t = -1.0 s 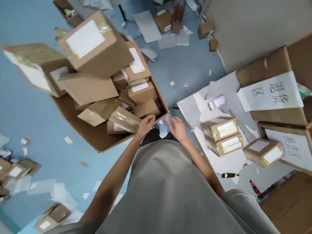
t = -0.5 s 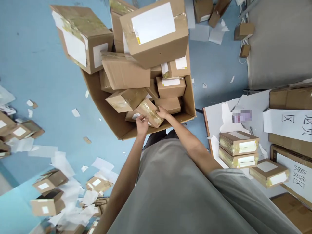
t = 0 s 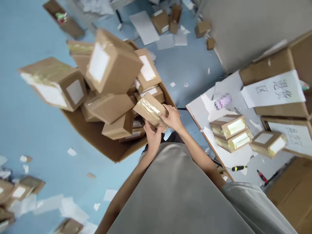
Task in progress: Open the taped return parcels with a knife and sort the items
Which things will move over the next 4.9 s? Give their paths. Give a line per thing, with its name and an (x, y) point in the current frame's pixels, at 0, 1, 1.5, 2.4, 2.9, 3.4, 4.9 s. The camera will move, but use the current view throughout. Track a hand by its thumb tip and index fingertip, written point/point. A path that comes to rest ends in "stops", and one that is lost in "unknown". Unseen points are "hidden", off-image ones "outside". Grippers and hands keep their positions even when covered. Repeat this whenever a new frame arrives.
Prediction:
taped cardboard parcel with white label: (268, 144) (268, 144) (268, 144) (268, 144) (268, 144) (270, 144) (227, 147)
plain cardboard parcel with shiny tape: (151, 110) (267, 160) (242, 150) (267, 139) (269, 137) stops
cardboard parcel with taped-over white label: (228, 126) (228, 126) (231, 124) (254, 116) (256, 116) stops
cardboard parcel with taped-over white label: (234, 140) (234, 140) (233, 136) (258, 127) (259, 126) (261, 127) (262, 128)
left hand: (160, 125)/(149, 115) (249, 157)/(252, 148) (229, 125)/(220, 116) (241, 119)/(243, 113) unknown
right hand: (160, 114)/(160, 105) (261, 165)/(261, 161) (234, 153)/(235, 149) (252, 143)/(254, 143) (258, 146)/(258, 142) (259, 144)/(266, 147) (226, 156)/(227, 153)

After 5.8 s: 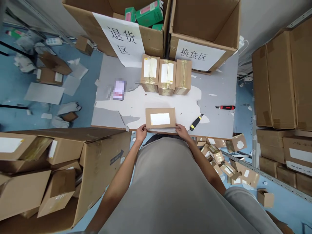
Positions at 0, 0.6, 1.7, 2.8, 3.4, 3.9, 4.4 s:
taped cardboard parcel with white label: (160, 119) (166, 118) (166, 115) (173, 114) (162, 115) (152, 116) (166, 115)
left hand: (147, 128)/(149, 124) (153, 118)/(152, 119) (154, 120)/(154, 122) (171, 127)/(168, 120) (151, 123)/(148, 122) (140, 124)/(140, 123) (156, 125)/(154, 124)
right hand: (174, 127)/(173, 124) (179, 115)/(179, 116) (179, 117)/(178, 118) (186, 116)/(185, 116) (175, 122)/(174, 119) (150, 139)/(144, 130) (178, 123)/(178, 120)

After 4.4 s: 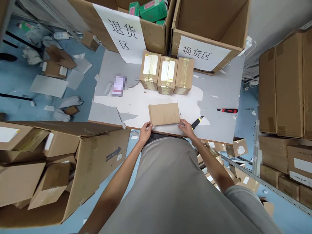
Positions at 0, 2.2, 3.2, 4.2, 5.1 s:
taped cardboard parcel with white label: (164, 114) (161, 116) (165, 116) (164, 116) (160, 119)
plain cardboard parcel with shiny tape: (184, 75) (201, 79) stops
cardboard parcel with taped-over white label: (150, 70) (168, 72) stops
cardboard parcel with taped-over white label: (167, 75) (185, 78) stops
yellow and black utility knife: (196, 123) (196, 123) (180, 113) (156, 116) (160, 117)
left hand: (153, 124)/(151, 122) (162, 86)/(155, 79) (154, 120)/(152, 114) (153, 121)/(152, 113) (151, 114)/(149, 113)
right hand: (176, 123)/(176, 120) (196, 101)/(203, 100) (178, 115)/(177, 110) (162, 116)/(155, 114) (166, 119)/(160, 117)

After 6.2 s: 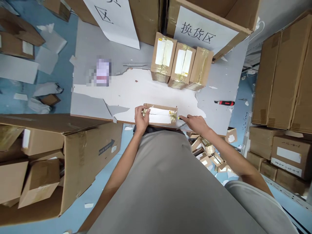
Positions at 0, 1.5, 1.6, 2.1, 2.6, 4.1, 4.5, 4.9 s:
taped cardboard parcel with white label: (161, 115) (168, 107) (167, 107) (167, 107) (166, 107) (170, 108) stops
yellow and black utility knife: (182, 118) (185, 98) (182, 97) (163, 116) (159, 115) (162, 118) stops
left hand: (149, 109)/(147, 108) (153, 100)/(154, 97) (155, 101)/(154, 100) (157, 102)/(154, 102) (157, 103)/(154, 102) (160, 106)/(157, 106) stops
right hand: (188, 121)/(180, 116) (178, 103)/(180, 104) (178, 102)/(179, 102) (166, 122)/(163, 111) (163, 122)/(161, 111) (166, 126)/(163, 114) (168, 125)/(164, 114) (170, 128)/(165, 116)

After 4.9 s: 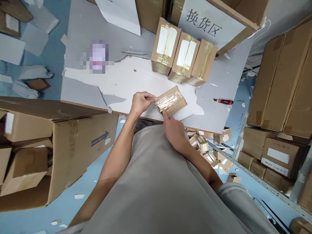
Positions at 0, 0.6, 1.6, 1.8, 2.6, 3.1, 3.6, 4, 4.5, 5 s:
taped cardboard parcel with white label: (171, 102) (171, 103) (173, 104) (173, 104) (164, 104) (159, 100) (157, 102) (157, 102) (155, 102) (157, 104)
yellow and black utility knife: (162, 112) (192, 100) (189, 105) (188, 105) (181, 110) (176, 103) (175, 105) (173, 102) (169, 98) (174, 107)
left hand: (160, 99)/(157, 99) (158, 109)/(157, 98) (159, 108)/(161, 92) (160, 105)/(163, 92) (174, 111)/(178, 108) (168, 114)/(173, 103) (170, 111)/(170, 99) (170, 111)/(171, 99) (168, 109)/(171, 98) (169, 110)/(169, 102)
right hand: (168, 121)/(163, 109) (191, 107)/(192, 98) (187, 110)/(188, 103) (186, 111)/(188, 104) (179, 113)/(180, 106) (176, 106)/(176, 98) (175, 110)/(174, 99) (173, 108)/(173, 95) (171, 109)/(170, 94) (177, 116)/(175, 102)

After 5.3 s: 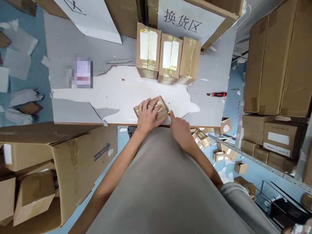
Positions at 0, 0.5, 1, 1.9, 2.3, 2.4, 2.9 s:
taped cardboard parcel with white label: (152, 111) (149, 111) (163, 109) (163, 109) (163, 109) (164, 110) (155, 112)
yellow and black utility knife: (169, 113) (167, 109) (184, 107) (156, 111) (164, 109) (167, 110) (159, 112)
left hand: (165, 117)/(163, 106) (146, 124)/(141, 108) (150, 114)/(147, 108) (150, 113)/(150, 108) (150, 112)/(149, 108) (151, 113)/(151, 108) (143, 109)/(142, 108)
right hand: (174, 122)/(172, 112) (163, 103)/(164, 106) (183, 110)/(182, 108) (165, 112)/(157, 108) (167, 109)/(165, 110) (173, 110)/(170, 109) (167, 115)/(161, 111)

